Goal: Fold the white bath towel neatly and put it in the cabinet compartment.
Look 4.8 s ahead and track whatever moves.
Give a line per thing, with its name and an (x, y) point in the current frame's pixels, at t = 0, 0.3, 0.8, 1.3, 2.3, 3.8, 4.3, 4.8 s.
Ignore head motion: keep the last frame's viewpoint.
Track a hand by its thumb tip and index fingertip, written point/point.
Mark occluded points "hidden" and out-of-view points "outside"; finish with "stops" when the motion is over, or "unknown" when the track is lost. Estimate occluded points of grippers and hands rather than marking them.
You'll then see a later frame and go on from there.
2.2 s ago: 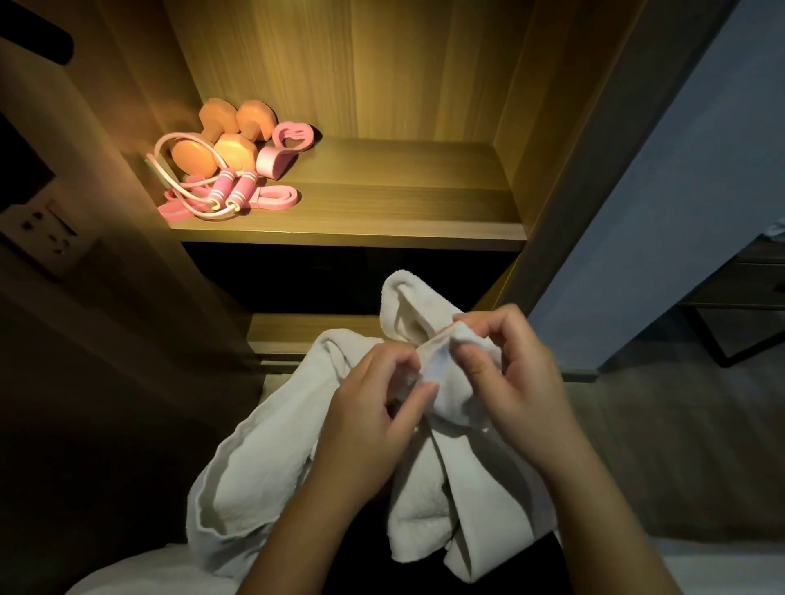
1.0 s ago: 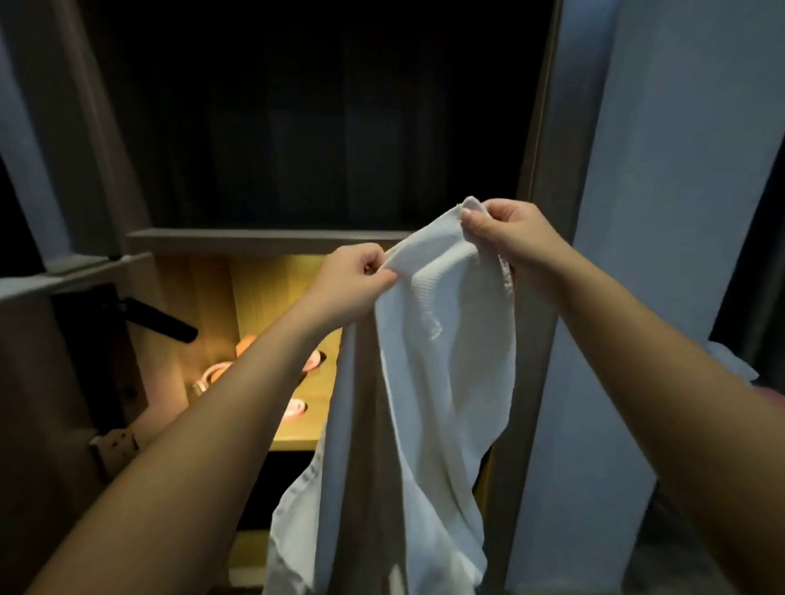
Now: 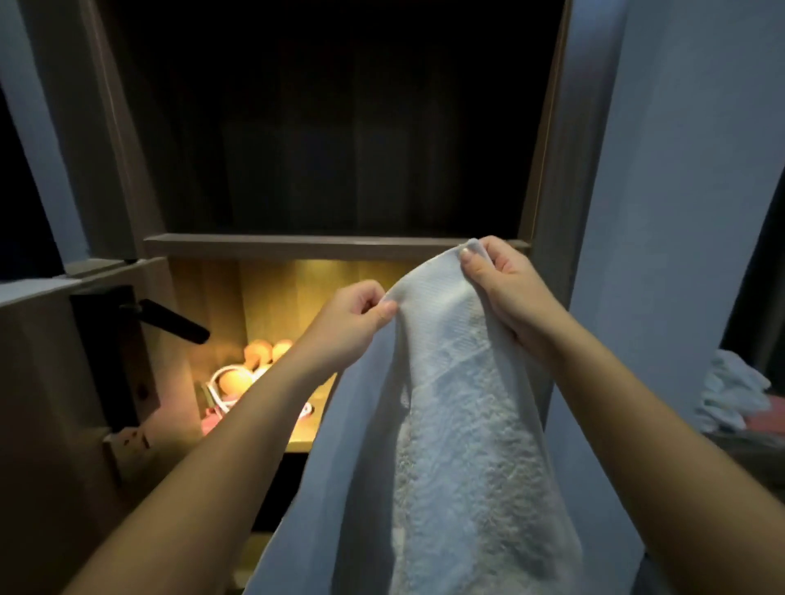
white bath towel: (429, 442) (440, 527) (449, 547) (414, 552) outside outside outside outside
left hand: (395, 302)/(385, 319) (409, 427)/(400, 447) (378, 474)/(366, 494) (397, 438)/(387, 413) outside outside outside outside
right hand: (457, 251)/(452, 264) (452, 358)/(449, 372) (482, 403)/(484, 408) (496, 436)/(499, 447) outside outside outside outside

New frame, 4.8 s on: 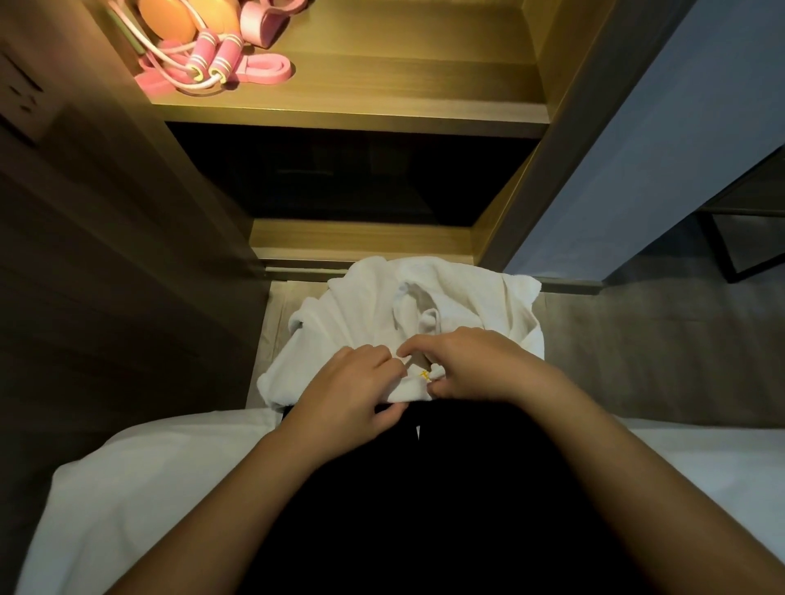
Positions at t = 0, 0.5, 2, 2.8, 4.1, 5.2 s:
white bath towel: (399, 317) (387, 331) (382, 346) (401, 317) (396, 334) (396, 336)
left hand: (411, 396)/(404, 376) (324, 370)/(328, 367) (305, 459)/(289, 423) (392, 359)/(378, 352) (290, 403)/(297, 385) (265, 366)/(269, 364)
right hand: (423, 379)/(394, 347) (426, 381)/(395, 353) (416, 400)/(398, 357) (404, 385)/(395, 345) (432, 364)/(433, 357) (429, 368)/(434, 361)

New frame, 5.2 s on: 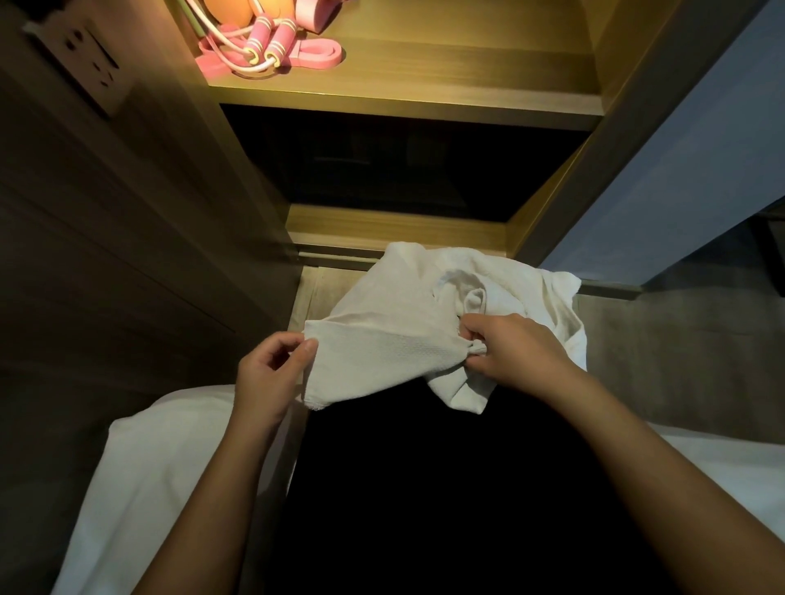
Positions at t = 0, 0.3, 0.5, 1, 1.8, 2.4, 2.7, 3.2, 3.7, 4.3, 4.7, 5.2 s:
white bath towel: (435, 321) (433, 319) (430, 313) (440, 305) (426, 305) (443, 314) (449, 316) (450, 315) (451, 257) (477, 84) (469, 126) (458, 161)
left hand: (308, 341)/(311, 339) (311, 312)/(314, 315) (368, 299)/(372, 300) (395, 303)/(399, 289) (407, 306)/(412, 309) (418, 317)/(416, 323) (415, 316)/(411, 326) (413, 317)/(411, 327) (325, 114)/(330, 125) outside outside outside
right hand: (466, 356)/(473, 349) (448, 366)/(448, 325) (450, 336)/(437, 300) (425, 310)/(428, 312) (420, 317)/(424, 322) (463, 328)/(488, 330) (483, 344)/(499, 347) (491, 347)/(501, 347) (577, 146)/(581, 159) outside outside outside

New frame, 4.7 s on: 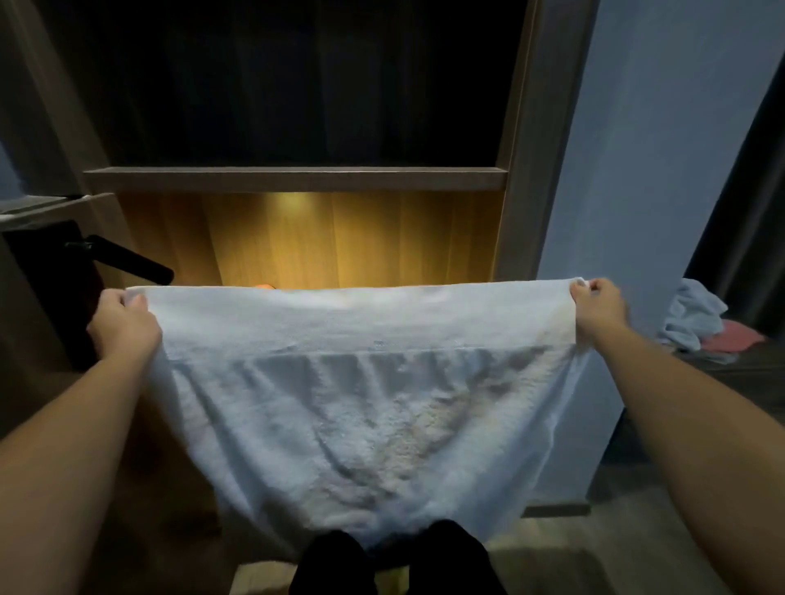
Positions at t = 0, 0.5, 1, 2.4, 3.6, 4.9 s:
white bath towel: (374, 405) (366, 433) (371, 415) (361, 430) (344, 420) (367, 419)
left hand: (132, 294)/(138, 302) (354, 313)/(345, 300) (375, 303)/(380, 302) (296, 288)/(298, 288) (356, 302)/(358, 299) (337, 282)/(337, 283)
right hand: (576, 283)/(578, 300) (426, 301)/(429, 308) (406, 392)/(398, 378) (502, 517)/(482, 480) (462, 473)/(455, 460) (498, 546)/(503, 538)

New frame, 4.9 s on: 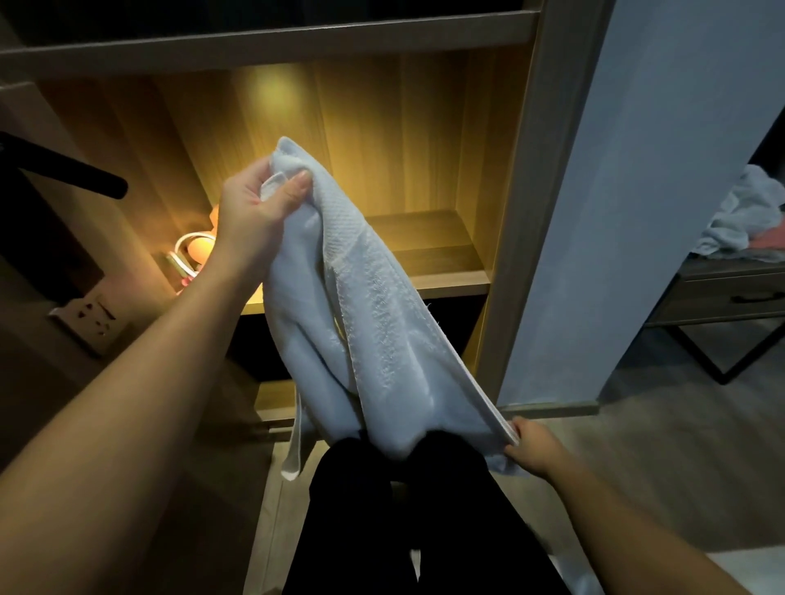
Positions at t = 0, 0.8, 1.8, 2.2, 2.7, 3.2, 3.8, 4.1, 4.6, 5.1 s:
white bath towel: (368, 337) (379, 348) (358, 365) (360, 371) (373, 373) (386, 365) (374, 370) (376, 371) (386, 382) (388, 398)
left hand: (310, 175)/(312, 178) (379, 229)/(384, 227) (341, 241)/(344, 233) (356, 260)/(360, 250) (354, 299)/(350, 291) (283, 418)/(284, 418) (224, 491)/(225, 489) (214, 507)/(216, 496) (321, 314)/(324, 306) (399, 306)/(395, 302)
right hand: (508, 450)/(514, 443) (443, 379)/(439, 353) (373, 314)/(359, 315) (357, 312)/(368, 317) (386, 292)/(398, 304) (444, 246)/(444, 264) (437, 236)/(435, 252) (435, 245)/(433, 262) (402, 289)/(421, 305) (402, 329)/(432, 343)

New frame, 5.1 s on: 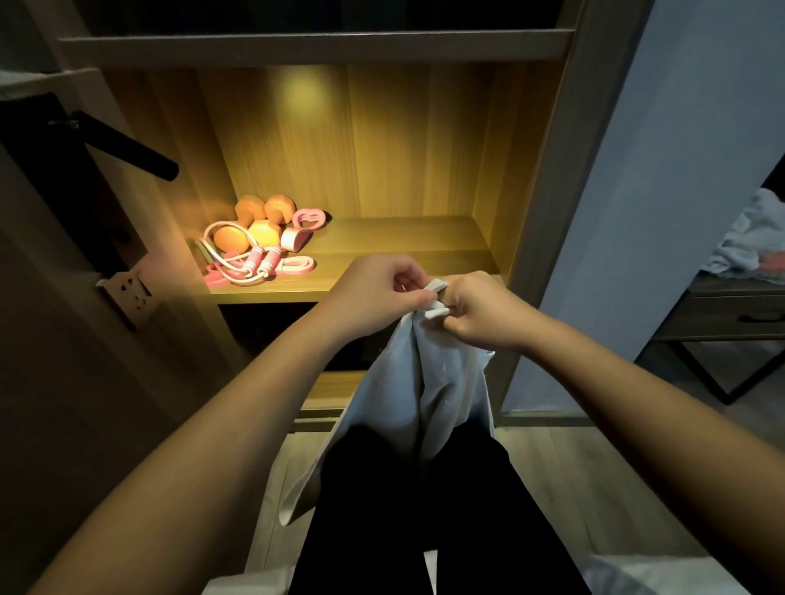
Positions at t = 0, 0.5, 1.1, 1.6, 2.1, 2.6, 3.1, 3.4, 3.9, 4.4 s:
white bath towel: (417, 380) (400, 369) (402, 328) (403, 352) (437, 504) (448, 466) (438, 496) (428, 489) (426, 495) (429, 500)
left hand: (432, 294)/(430, 290) (304, 256)/(298, 263) (144, 246)/(144, 252) (126, 247)/(130, 252) (305, 196)/(322, 221) (416, 302)/(438, 296) (427, 369)/(416, 360) (417, 374)/(423, 359) (416, 387)/(431, 363) (428, 393)/(436, 370)
right hand: (431, 318)/(460, 332) (513, 266)/(510, 275) (649, 235)/(639, 250) (673, 217)/(653, 216) (557, 196)/(553, 212) (442, 303)/(426, 322) (428, 372)/(417, 371) (423, 384)/(424, 372) (435, 390)/(428, 385) (437, 399)/(432, 394)

